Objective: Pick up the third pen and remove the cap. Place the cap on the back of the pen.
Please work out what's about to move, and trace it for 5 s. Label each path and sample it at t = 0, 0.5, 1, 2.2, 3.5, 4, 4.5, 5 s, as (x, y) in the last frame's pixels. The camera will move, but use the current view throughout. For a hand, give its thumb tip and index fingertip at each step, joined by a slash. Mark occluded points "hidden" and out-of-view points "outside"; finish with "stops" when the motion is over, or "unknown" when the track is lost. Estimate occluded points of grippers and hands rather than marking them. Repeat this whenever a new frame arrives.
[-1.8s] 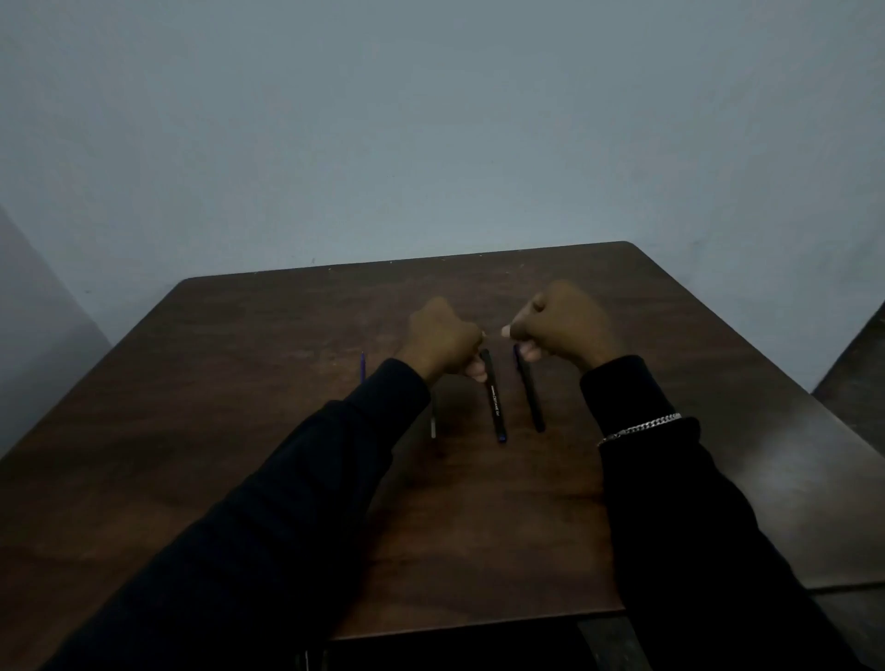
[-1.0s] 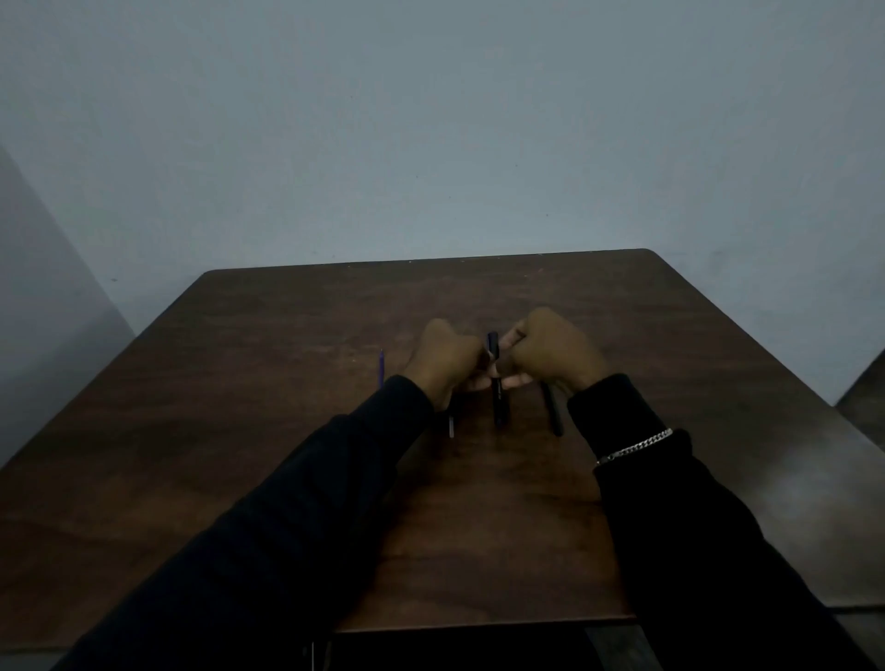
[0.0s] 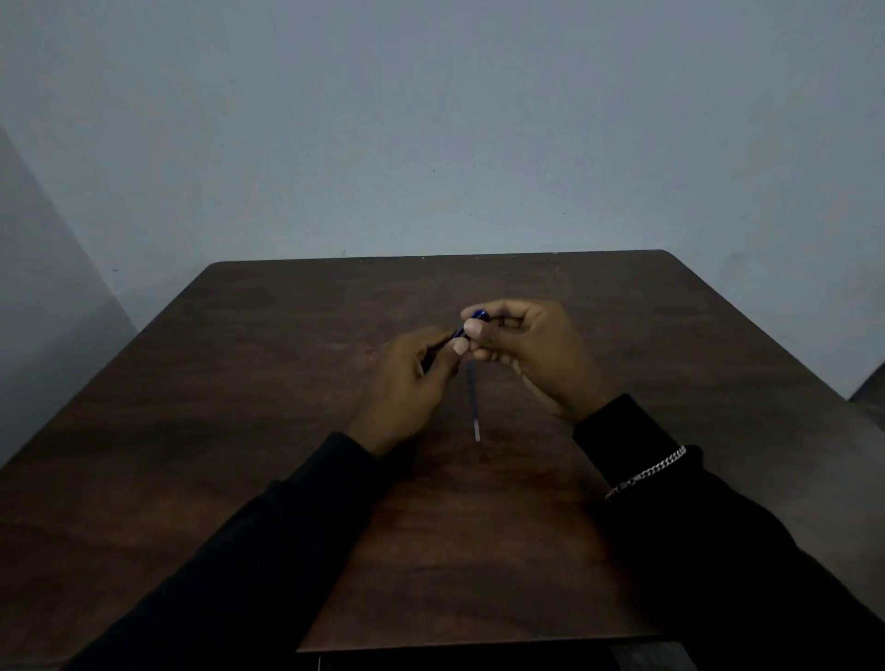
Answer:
dark blue pen cap: (474, 322) (481, 316) (510, 353) (509, 383) stops
blue and black pen tip section: hidden hidden (445, 321) (450, 320) (470, 352) (469, 351) (483, 346) (485, 345)
left hand: (458, 337)/(466, 367) (467, 337)/(467, 370) (454, 327)/(436, 363) (436, 335)/(458, 350) (464, 358)/(457, 376) (462, 359)/(453, 380) stops
right hand: (470, 327)/(464, 320) (478, 316)/(472, 313) (503, 342)/(516, 331) (496, 312)/(511, 339) (465, 333)/(469, 339) (466, 341)/(466, 329) (477, 361)/(467, 341) (480, 359)/(473, 348)

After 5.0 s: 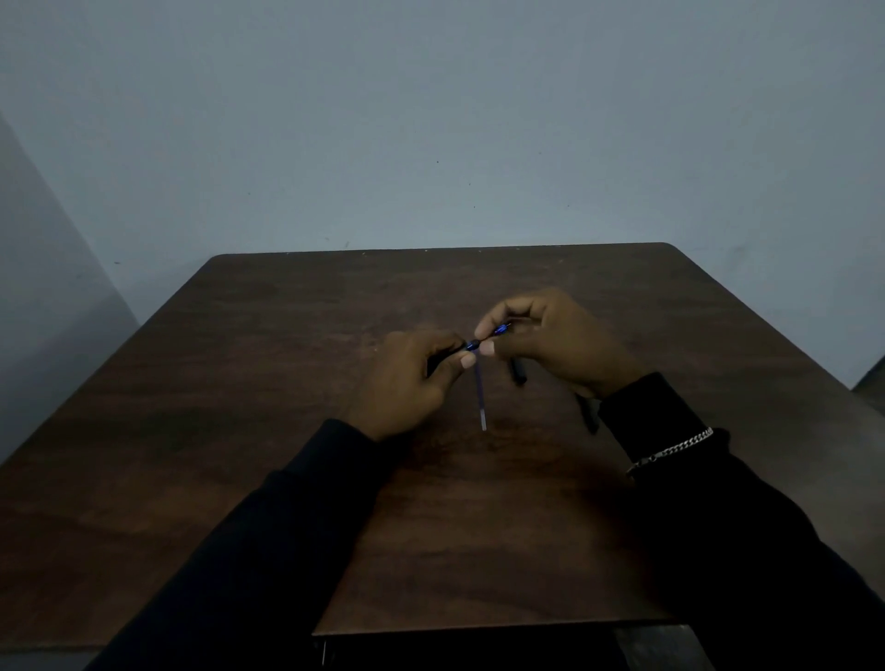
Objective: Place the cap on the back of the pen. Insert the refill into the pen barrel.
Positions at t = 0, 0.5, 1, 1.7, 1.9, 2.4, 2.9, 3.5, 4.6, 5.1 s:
blue and black pen tip section: (491, 335) (491, 337) (479, 345) (489, 330) (489, 323) (497, 311) (536, 298) (533, 356) (526, 368) (526, 368)
left hand: (469, 350)/(456, 372) (468, 351)/(456, 373) (470, 353)/(460, 373) (469, 349)/(466, 363) (467, 341)/(472, 350) (469, 335)/(469, 354) (457, 331)/(453, 353) (459, 332)/(454, 353) (456, 330)/(454, 354) (462, 335)/(461, 352)
right hand: (486, 348)/(480, 338) (490, 347)/(483, 340) (481, 335)/(484, 344) (484, 339)/(479, 332) (487, 335)/(483, 320) (497, 320)/(492, 307) (529, 297)/(543, 277) (535, 354)/(545, 356) (493, 312)/(482, 314) (471, 329)/(469, 335)

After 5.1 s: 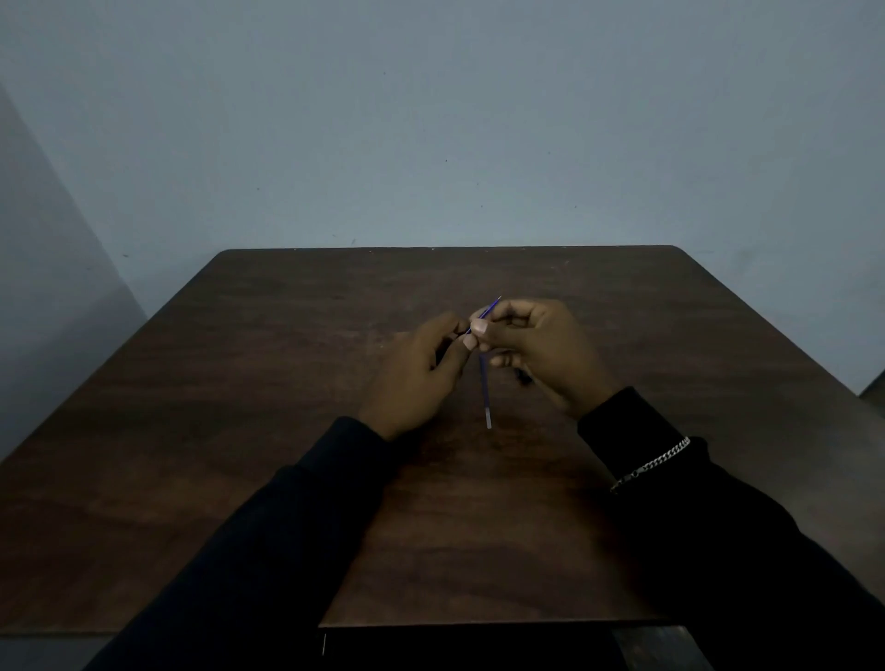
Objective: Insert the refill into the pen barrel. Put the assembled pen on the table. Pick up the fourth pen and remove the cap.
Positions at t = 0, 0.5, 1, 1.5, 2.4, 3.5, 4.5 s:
black pen barrel: (444, 347) (398, 317) (361, 305) (366, 306) (393, 318) (430, 345) (436, 346)
blue ink refill: (478, 322) (485, 334) (414, 379) (400, 380) (419, 394) stops
blue ink refill: (485, 390) (485, 390) (485, 390) (485, 390) (485, 390) (497, 270) (455, 313)
left hand: (470, 333)/(468, 350) (385, 303)/(415, 312) (347, 296)/(375, 304) (350, 296)/(378, 304) (378, 306)/(407, 321) (434, 327)/(456, 334) (443, 329)/(462, 339)
right hand: (478, 327)/(476, 333) (501, 304)/(499, 306) (431, 348)/(433, 340) (428, 335)/(427, 343) (478, 365)/(474, 363) (513, 261)/(508, 252) (472, 301)/(467, 300)

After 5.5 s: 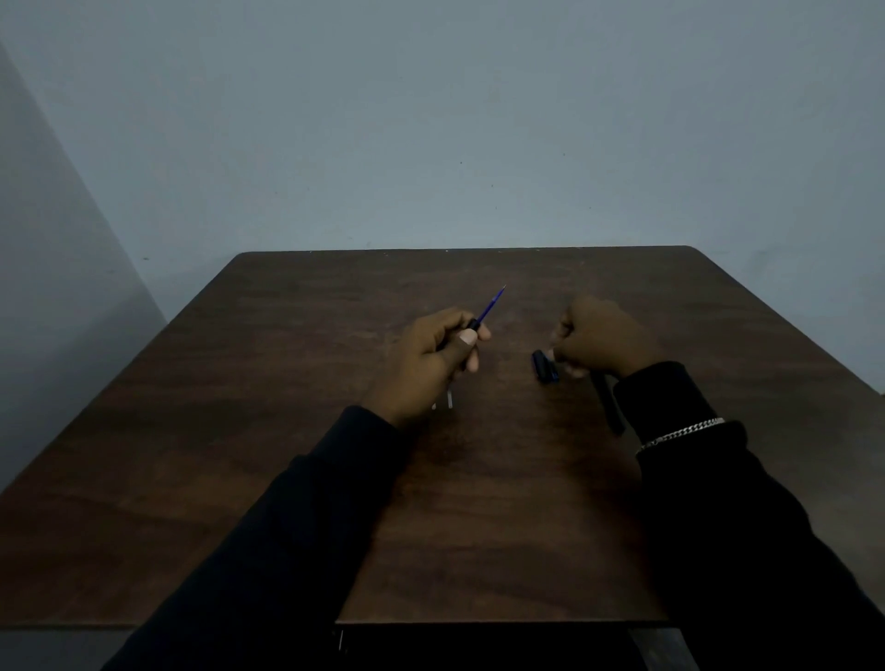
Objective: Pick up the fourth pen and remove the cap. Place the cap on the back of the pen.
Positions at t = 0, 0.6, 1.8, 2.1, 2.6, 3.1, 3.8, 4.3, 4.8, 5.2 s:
blue and black pen tip section: (552, 368) (554, 367) (528, 272) (524, 278) (517, 286) (494, 309) (496, 331) (504, 331) (500, 338) (501, 338)
left hand: (464, 328)/(484, 339) (467, 330)/(486, 342) (468, 333)/(486, 345) (469, 333)/(487, 344) (467, 334)/(485, 346) (468, 333)/(483, 347) (479, 340)/(483, 360) (481, 343)/(484, 362) stops
right hand: (563, 347)/(566, 352) (560, 346)/(558, 355) (534, 266)/(535, 268) (530, 273)/(527, 270) (520, 283)/(522, 275) (503, 306)/(499, 294) (493, 298)/(523, 349) (498, 290)/(521, 349) (489, 309)/(515, 348) (490, 303)/(524, 355)

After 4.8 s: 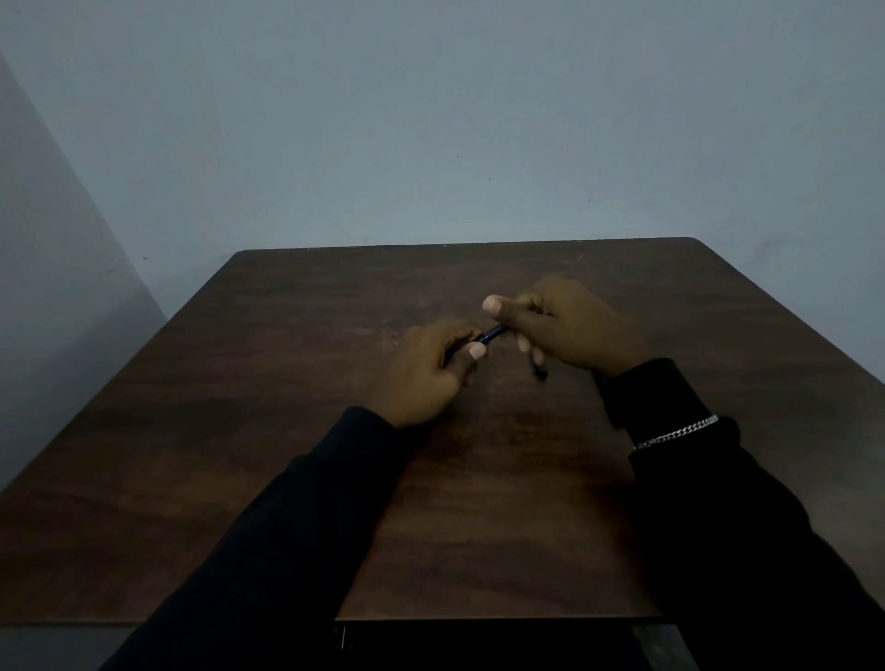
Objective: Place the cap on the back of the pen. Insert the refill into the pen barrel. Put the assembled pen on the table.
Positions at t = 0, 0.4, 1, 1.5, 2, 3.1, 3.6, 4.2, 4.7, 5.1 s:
black pen barrel: (454, 350) (453, 351) (452, 353) (450, 346) (443, 338) (453, 349) (462, 360) (468, 351) (568, 387) (575, 396)
dark blue pen cap: (539, 369) (539, 369) (539, 369) (539, 369) hidden (528, 316) (503, 342) (493, 287) (561, 334) (571, 349)
blue and black pen tip section: (494, 332) (494, 333) (494, 335) (488, 328) (486, 307) (496, 326) hidden hidden hidden hidden
left hand: (478, 342)/(482, 358) (478, 342)/(481, 359) (479, 341)/(479, 361) (476, 331)/(474, 354) (466, 322)/(463, 350) (476, 340)/(474, 362) (487, 354)/(487, 371) (470, 324)/(492, 328) (566, 349)/(555, 353) (570, 356)/(569, 362)
right hand: (484, 303)/(511, 342) (485, 298)/(520, 349) (482, 303)/(525, 347) (487, 302)/(510, 331) (522, 361)/(538, 350) (514, 284)/(520, 291) (497, 269)/(460, 308) (522, 288)/(519, 306) (562, 343)/(571, 353) (580, 340)/(579, 346)

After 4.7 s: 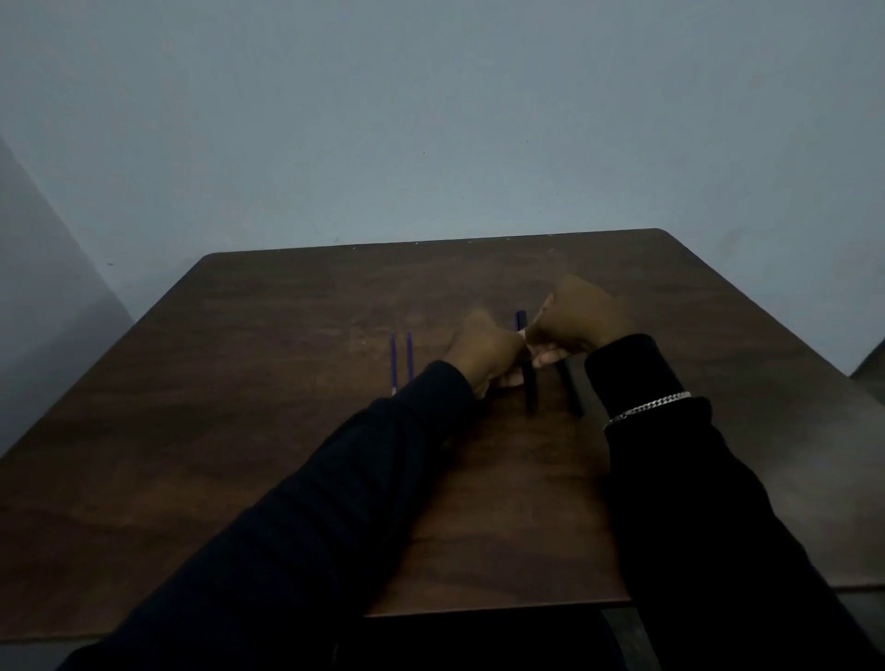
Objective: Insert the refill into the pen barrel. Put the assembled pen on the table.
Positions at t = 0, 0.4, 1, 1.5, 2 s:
dark blue pen cap: (521, 328) (531, 342) (528, 349) (531, 354) (526, 346)
left hand: (529, 342)/(520, 347) (533, 350)/(532, 356) (520, 344)/(525, 350) (489, 334)/(498, 340) (385, 349)/(378, 357)
right hand: (525, 337)/(534, 347) (543, 333)/(543, 339) (528, 350)/(542, 341) (521, 344)/(541, 341) (402, 352)/(414, 362)

